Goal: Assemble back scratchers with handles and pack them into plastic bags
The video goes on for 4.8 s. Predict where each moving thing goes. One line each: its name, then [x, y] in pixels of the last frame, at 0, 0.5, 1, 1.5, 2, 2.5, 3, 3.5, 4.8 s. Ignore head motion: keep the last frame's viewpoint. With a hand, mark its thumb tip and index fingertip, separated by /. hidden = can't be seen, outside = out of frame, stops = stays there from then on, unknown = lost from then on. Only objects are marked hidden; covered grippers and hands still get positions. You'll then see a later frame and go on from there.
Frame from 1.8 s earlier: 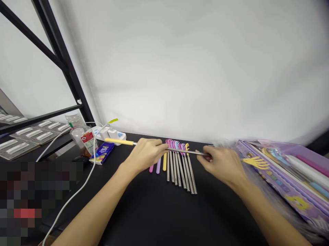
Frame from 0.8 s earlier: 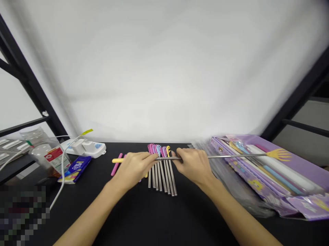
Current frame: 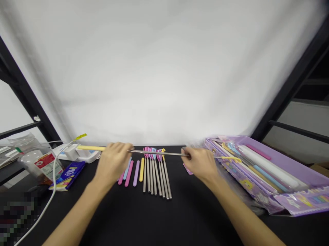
yellow telescopic back scratcher: [160, 153] [139, 154] [138, 148] [136, 149] [155, 154] [167, 159] [169, 155] [161, 153] [156, 153]
left hand: [131, 150]/[134, 150] [142, 152]/[145, 153] [131, 147]/[138, 146] [144, 150]/[150, 147] [143, 153]/[146, 150] [150, 161]/[150, 155] [148, 156]/[154, 152] [140, 157]/[144, 150] [138, 154]/[142, 149]
right hand: [183, 151]/[186, 158] [189, 148]/[191, 155] [202, 142]/[207, 151] [186, 148]/[192, 156] [184, 150]/[191, 158] [182, 151]/[189, 158] [176, 155]/[179, 159] [187, 149]/[192, 155] [176, 148]/[188, 156]

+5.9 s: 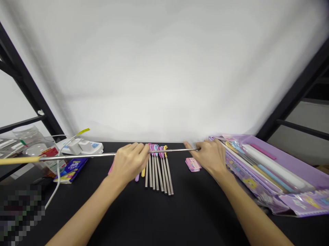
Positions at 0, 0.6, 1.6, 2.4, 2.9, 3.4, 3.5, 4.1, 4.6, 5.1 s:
yellow telescopic back scratcher: [111, 154] [110, 157] [136, 155] [171, 154] [173, 161] [170, 155] [171, 155] [178, 154] [171, 149] [166, 159]
clear plastic bag: hidden hidden hidden hidden hidden hidden hidden [214, 162] [188, 146] [183, 150]
left hand: [147, 149]/[146, 151] [155, 151]/[152, 154] [145, 150]/[146, 152] [152, 158]/[154, 154] [162, 165]/[163, 160] [160, 161]/[162, 156] [162, 162]/[164, 157] [167, 163]/[169, 162] [164, 159]/[164, 162] [159, 164]/[155, 171]
right hand: [186, 142]/[198, 153] [184, 147]/[190, 154] [190, 146]/[194, 151] [196, 148]/[197, 153] [185, 155]/[183, 156] [210, 159]/[213, 156] [214, 161]/[217, 160] [210, 147]/[209, 147] [189, 147]/[189, 141] [192, 141]/[198, 143]

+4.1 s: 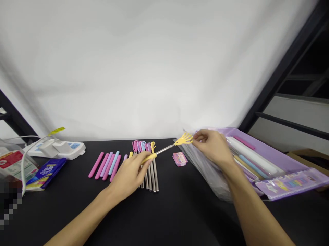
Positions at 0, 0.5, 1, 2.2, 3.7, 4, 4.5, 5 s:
yellow telescopic back scratcher: [162, 150] [155, 146] [150, 156] [144, 154] [158, 151] [163, 149] [168, 145] [176, 143]
clear plastic bag: [198, 156] [172, 141] [168, 145] [177, 139] [176, 139] [179, 138] [173, 140] [186, 136]
left hand: [150, 160]/[153, 159] [147, 156]/[147, 159] [140, 161]/[139, 169] [138, 159]/[137, 161] [145, 159]/[137, 159] [148, 165]/[150, 163] [153, 172]/[152, 173] [156, 172]/[154, 172]
right hand: [194, 141]/[193, 141] [172, 142]/[173, 136] [176, 136]/[182, 138] [176, 136]/[182, 127] [163, 142]/[163, 142] [165, 142]/[165, 144] [163, 144]/[162, 143] [198, 119]/[188, 123]

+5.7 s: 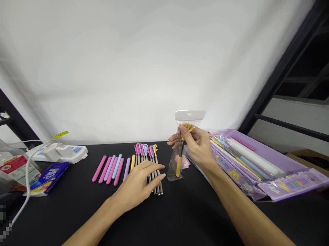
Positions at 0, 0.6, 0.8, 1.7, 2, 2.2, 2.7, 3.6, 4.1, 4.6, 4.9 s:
yellow telescopic back scratcher: [182, 150] [187, 142] [196, 150] [206, 160] [206, 160] [205, 160] [206, 160] [207, 148] [185, 151] [182, 152] [181, 152]
clear plastic bag: [183, 146] [187, 138] [194, 147] [204, 160] [204, 159] [204, 159] [205, 158] [207, 145] [187, 147] [184, 149] [183, 150]
stack of pink label cards: [183, 161] [183, 161] [165, 154] [167, 157] [168, 157] [168, 158] [172, 158] [179, 160] stops
left hand: [164, 176]/[167, 169] [161, 169]/[164, 166] [162, 162]/[166, 156] [165, 163]/[166, 156] [168, 163]/[169, 154] [169, 162]/[169, 153] [174, 160]/[172, 155] [181, 146]/[177, 147] [184, 169]/[179, 173] [181, 169]/[175, 175] [180, 171]/[175, 176]
right hand: [180, 128]/[177, 135] [185, 114]/[181, 122] [192, 119]/[190, 127] [195, 127]/[194, 135] [195, 128]/[194, 135] [194, 129]/[194, 135] [196, 129]/[196, 135] [209, 119]/[204, 127] [190, 128]/[184, 135] [185, 131]/[179, 139] [182, 133]/[177, 139]

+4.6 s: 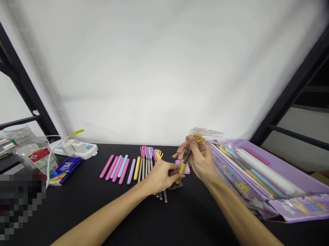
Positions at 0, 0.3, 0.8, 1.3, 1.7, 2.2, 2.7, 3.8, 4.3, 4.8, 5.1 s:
yellow telescopic back scratcher: [187, 157] [185, 158] [188, 156] [192, 154] [191, 154] [190, 158] [189, 158] [172, 190] [165, 209] [166, 214] [167, 216]
clear plastic bag: [189, 154] [187, 155] [191, 152] [192, 153] [190, 155] [191, 156] [189, 159] [172, 189] [166, 203] [167, 206] [168, 207]
left hand: [184, 175]/[178, 180] [184, 176]/[178, 181] [185, 175]/[182, 178] [178, 184]/[176, 165] [179, 208]/[182, 180] [178, 194]/[182, 194] [181, 199]/[183, 200] [163, 158]/[161, 150] [164, 167]/[160, 149] [167, 171]/[167, 156] [170, 180]/[169, 156]
right hand: [190, 137]/[184, 144] [187, 139]/[182, 144] [192, 136]/[187, 142] [203, 132]/[196, 134] [198, 135]/[193, 133] [193, 136]/[188, 136] [192, 137]/[188, 136] [166, 168]/[160, 157] [181, 164]/[182, 160] [183, 171]/[182, 163] [183, 172]/[181, 161]

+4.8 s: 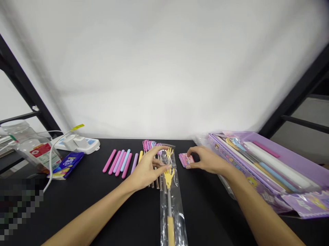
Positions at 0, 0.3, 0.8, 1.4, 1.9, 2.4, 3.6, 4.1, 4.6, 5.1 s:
clear plastic bag: [171, 200] [172, 201] [172, 201] [171, 199] [173, 201] [174, 204] [169, 207] [170, 205] stops
single pink label card: [189, 159] [189, 160] [189, 159] [185, 150] [177, 148] [174, 150] [176, 150] [173, 158] stops
left hand: [170, 166]/[171, 150] [173, 174]/[172, 150] [173, 176]/[171, 147] [168, 162]/[165, 145] [169, 162]/[169, 151] [175, 175]/[171, 148] [175, 175]/[170, 143] [175, 174]/[167, 142] [176, 175]/[167, 143] [174, 172]/[166, 142]
right hand: [187, 166]/[186, 157] [187, 166]/[185, 155] [187, 163]/[185, 154] [185, 159]/[180, 146] [178, 150]/[175, 147] [175, 148]/[176, 148] [177, 150]/[179, 144] [175, 152]/[175, 150] stops

